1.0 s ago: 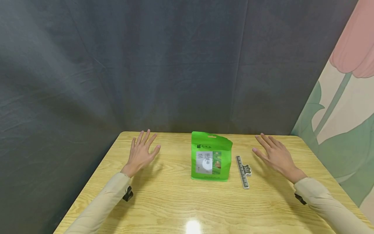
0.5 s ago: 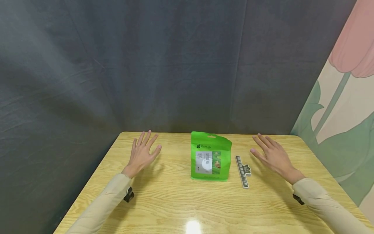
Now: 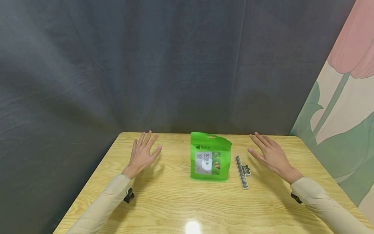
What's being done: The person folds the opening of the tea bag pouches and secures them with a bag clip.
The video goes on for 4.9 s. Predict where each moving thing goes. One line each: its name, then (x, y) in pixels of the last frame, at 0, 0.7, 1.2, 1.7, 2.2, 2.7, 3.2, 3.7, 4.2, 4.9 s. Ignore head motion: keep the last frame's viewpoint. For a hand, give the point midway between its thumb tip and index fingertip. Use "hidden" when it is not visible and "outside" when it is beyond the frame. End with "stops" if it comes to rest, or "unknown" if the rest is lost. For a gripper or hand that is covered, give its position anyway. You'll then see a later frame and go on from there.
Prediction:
right hand: (254, 143) (252, 143) (251, 143) (249, 142) (249, 141) (248, 140) (247, 139) (246, 139) (243, 137) (238, 137)

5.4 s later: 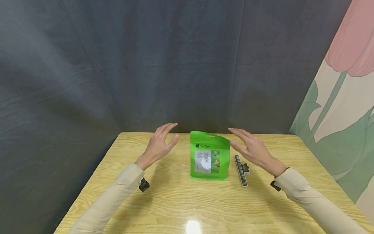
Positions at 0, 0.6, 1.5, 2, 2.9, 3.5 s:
left hand: (182, 130) (185, 131) (191, 128) (195, 130) (199, 132) (206, 133)

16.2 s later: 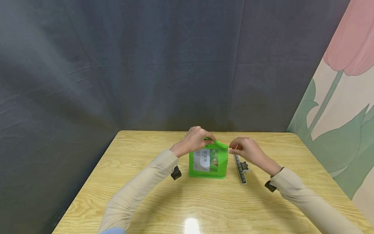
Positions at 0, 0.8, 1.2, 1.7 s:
right hand: (234, 150) (241, 158) (245, 162) (246, 164)

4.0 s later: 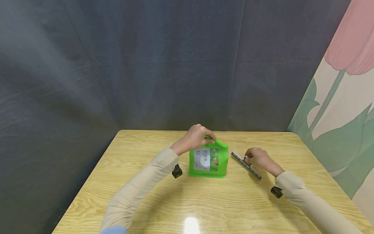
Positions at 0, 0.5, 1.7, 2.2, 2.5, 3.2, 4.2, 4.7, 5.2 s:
long metal bag clip: (247, 165) (247, 160) (244, 149) (240, 150) (238, 149) (235, 149) (232, 147) stops
right hand: (250, 159) (251, 154) (253, 145) (249, 145) (248, 146) (243, 145) (240, 144) stops

